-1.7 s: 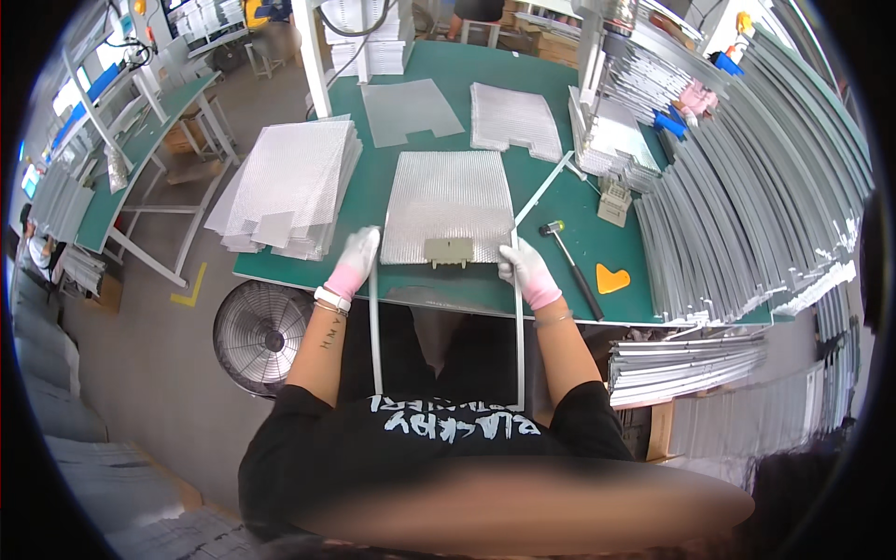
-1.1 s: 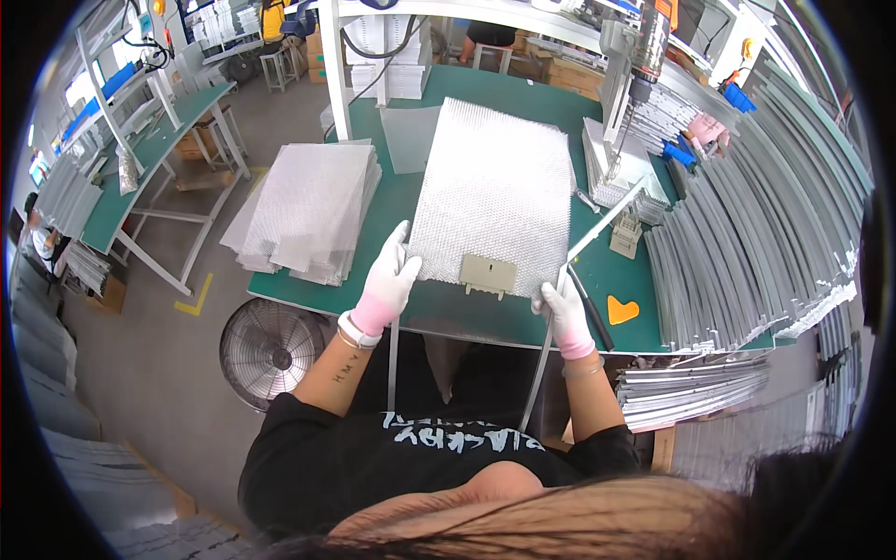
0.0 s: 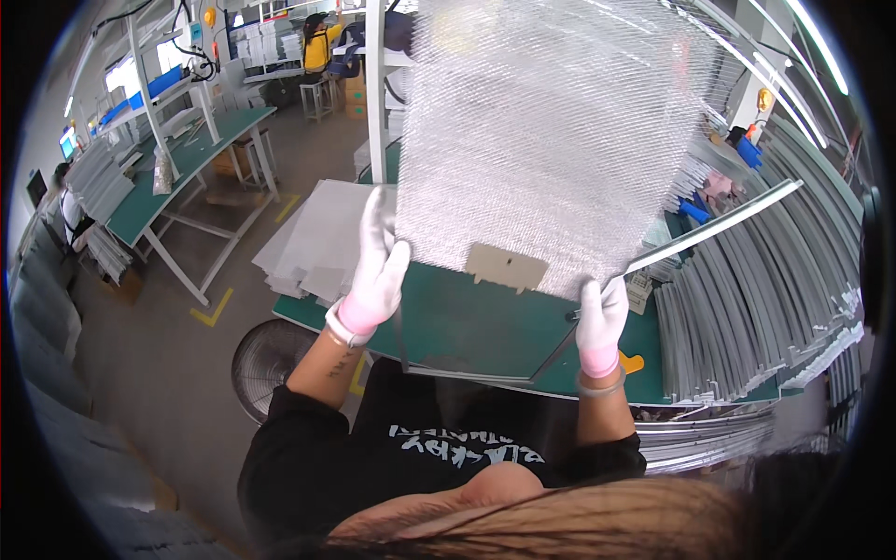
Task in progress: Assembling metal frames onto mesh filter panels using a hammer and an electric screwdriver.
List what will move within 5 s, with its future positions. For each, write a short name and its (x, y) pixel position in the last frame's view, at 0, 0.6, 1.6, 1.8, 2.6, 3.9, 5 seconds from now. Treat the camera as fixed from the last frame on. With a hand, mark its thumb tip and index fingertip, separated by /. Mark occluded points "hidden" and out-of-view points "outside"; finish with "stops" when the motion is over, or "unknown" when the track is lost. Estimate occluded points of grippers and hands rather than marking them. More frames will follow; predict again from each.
silver mesh filter panel with latch: (539, 140) (605, 143) (602, 161) (604, 162) (600, 167) (601, 164) (547, 230)
aluminium frame strip: (518, 375) (550, 356) stops
left hand: (405, 244)/(376, 190) (460, 243)/(457, 213) (455, 241)/(456, 223) (457, 239)/(457, 220) (442, 262)/(447, 218) (461, 233)/(462, 221) (455, 285)/(461, 255)
right hand: (583, 283)/(586, 284) (607, 292)/(616, 268) (604, 309)/(615, 284) (605, 307)/(616, 281) (603, 305)/(613, 281) (606, 304)/(616, 280) (582, 321)/(591, 299)

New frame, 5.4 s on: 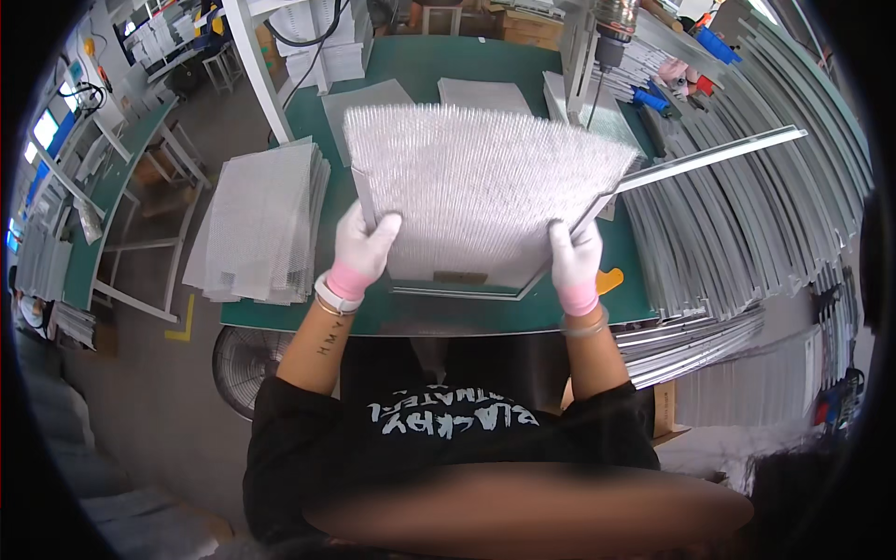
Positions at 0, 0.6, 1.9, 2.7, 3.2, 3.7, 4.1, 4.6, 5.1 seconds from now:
silver mesh filter panel with latch: (476, 193) (468, 230) (464, 383) (455, 364) (487, 249) (471, 361) (468, 364) (464, 321) (467, 221)
aluminium frame strip: (518, 295) (518, 291) (519, 294) (527, 294) (527, 258) (519, 275) (520, 281) (517, 278) (515, 273)
left hand: (392, 220)/(394, 202) (373, 230)/(377, 196) (482, 301)/(476, 304) (483, 283)/(483, 295) (397, 260)/(396, 249) (409, 353)/(430, 331) (405, 317)/(414, 297) (397, 295)/(392, 284) (385, 205)/(386, 180)
right hand: (554, 221)/(555, 207) (570, 219)/(565, 197) (573, 423)/(573, 407) (551, 408)/(556, 397) (585, 238)/(574, 232) (580, 403)/(579, 379) (574, 403)/(575, 379) (589, 338)/(584, 320) (574, 199)/(570, 192)

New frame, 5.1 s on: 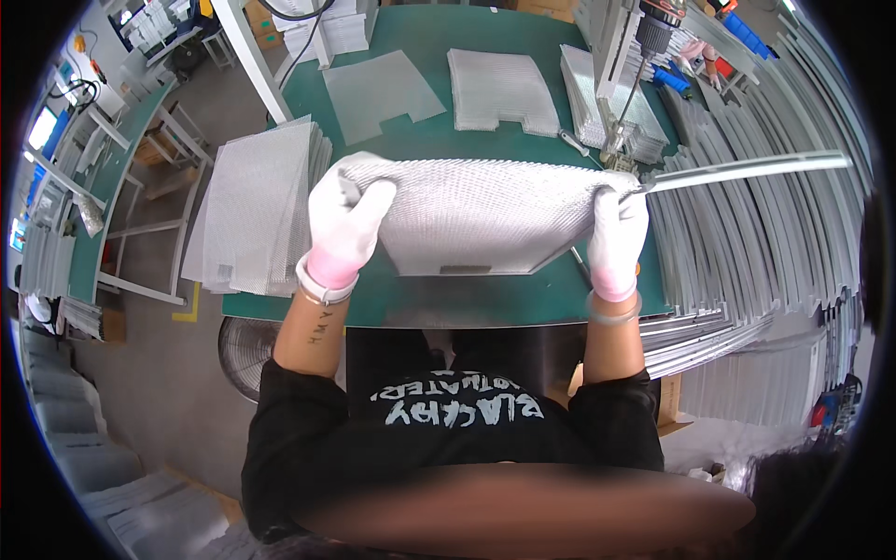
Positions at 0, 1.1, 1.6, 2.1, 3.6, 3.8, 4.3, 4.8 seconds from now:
silver mesh filter panel with latch: (479, 213) (479, 226) (458, 248) (465, 234) (463, 203) (494, 203) (415, 201) (410, 198)
aluminium frame strip: (529, 272) (532, 294) (458, 248) (465, 234) (463, 203) (494, 203) (415, 201) (410, 198)
black-handled hammer: (580, 260) (580, 260) (580, 260) (580, 260) (580, 260) (580, 255) (642, 254) (715, 227)
left hand: (388, 194)/(389, 167) (381, 189)/(381, 176) (400, 204)/(375, 164) (415, 175)/(353, 148) (336, 145)/(326, 118) (474, 146)/(497, 120) (566, 239)/(581, 174) (570, 221)/(575, 164)
right hand: (597, 191)/(592, 183) (593, 203)/(567, 153) (524, 217)/(480, 180) (531, 203)/(472, 167) (624, 217)/(628, 194) (577, 273)/(589, 249) (655, 295)/(657, 255) (704, 290)/(717, 240)

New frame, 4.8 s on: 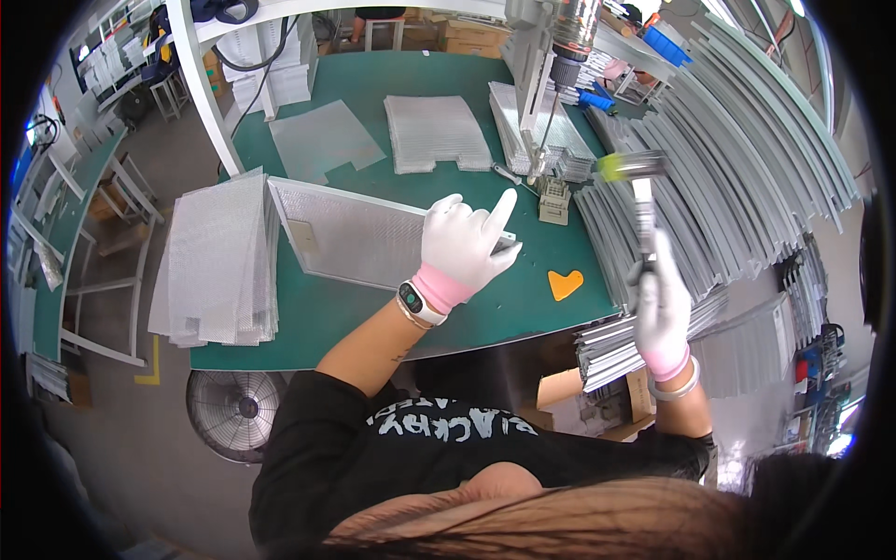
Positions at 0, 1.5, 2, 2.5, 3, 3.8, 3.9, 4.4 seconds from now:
black-handled hammer: (644, 224) (517, 293) stops
orange electric screwdriver with screw feeder: (574, 28) hidden hidden hidden (605, 70) (572, 63) (579, 67) (606, 96)
left hand: (514, 244)/(513, 192) (514, 251)/(489, 254) (522, 249)/(495, 250) (523, 241)/(498, 243) (516, 239)/(501, 239) (514, 247)/(515, 231) (512, 247)/(509, 235) (518, 249)/(509, 241)

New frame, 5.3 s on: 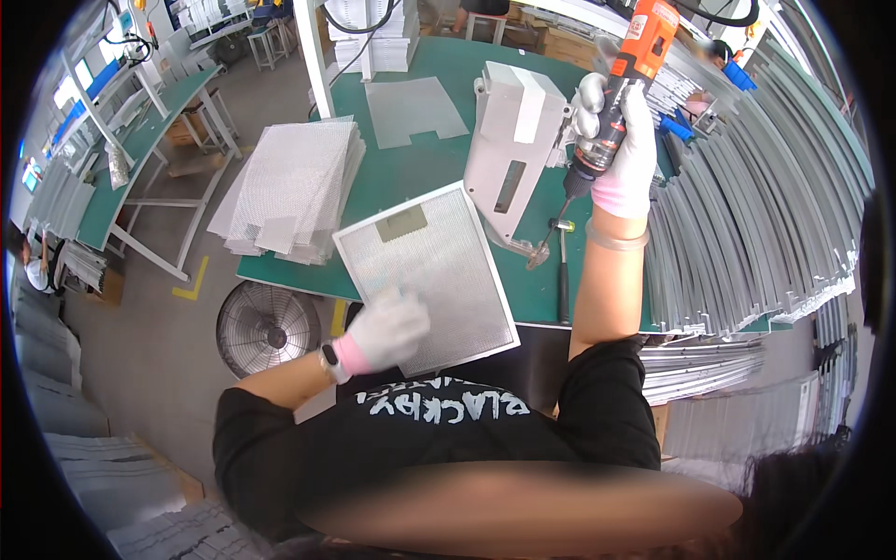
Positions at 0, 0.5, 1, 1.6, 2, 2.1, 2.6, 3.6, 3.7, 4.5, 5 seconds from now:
silver mesh filter panel with latch: (431, 277) (503, 360) (511, 372) (510, 372) (508, 367) (508, 368) (513, 370) (487, 344) (478, 336) (476, 257) (724, 186)
aluminium frame strip: (431, 277) (511, 339) (517, 353) (516, 357) (514, 346) (515, 347) (519, 353) (495, 325) (488, 319) (476, 257) (724, 186)
orange electric screwdriver with screw feeder: (623, 91) (637, 124) (602, 154) (603, 208) (659, 167) (643, 174) (598, 199) (645, 99) (654, 82) outside outside
left hand: (407, 339)/(411, 322) (493, 336)/(478, 327) (499, 352)/(505, 328) (504, 358)/(508, 342) (500, 343)/(498, 325) (503, 343)/(513, 321) (501, 351)/(508, 329) (485, 310)/(466, 305) (482, 292)/(461, 288) (506, 197)/(483, 186) (342, 232)/(325, 191)
right hand: (639, 84)/(599, 42) (655, 114)/(607, 75) (617, 168)/(546, 114) (613, 233)/(562, 172) (689, 169)/(639, 101) (676, 184)/(626, 112) (611, 218)/(568, 155) (654, 73)/(633, 51) (652, 43)/(659, 26) (587, 183)/(581, 127) (835, 311)/(861, 279)

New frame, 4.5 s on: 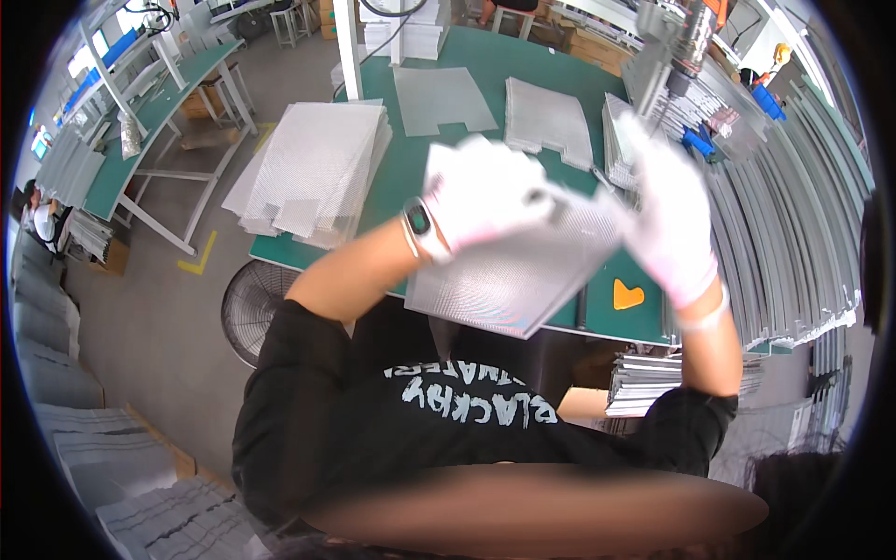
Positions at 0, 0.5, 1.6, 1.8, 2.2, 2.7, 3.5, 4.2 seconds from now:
silver mesh filter panel with latch: (507, 259) (750, 212) hidden hidden hidden hidden hidden hidden
aluminium frame strip: (507, 259) (750, 212) hidden hidden hidden hidden hidden hidden
notched mesh sheet: (319, 165) (319, 165) (319, 165) (317, 156) (314, 151) (322, 163) (475, 234) (495, 202)
notched mesh sheet: hidden hidden hidden hidden hidden (329, 167) (485, 199) (485, 199)
left hand: (542, 201)/(519, 188) (364, 221)/(350, 177) (329, 232)/(293, 207) (330, 226)/(298, 200) (313, 220)/(283, 192) (321, 235)/(281, 211) (396, 287)/(399, 284) (424, 252)/(427, 221)

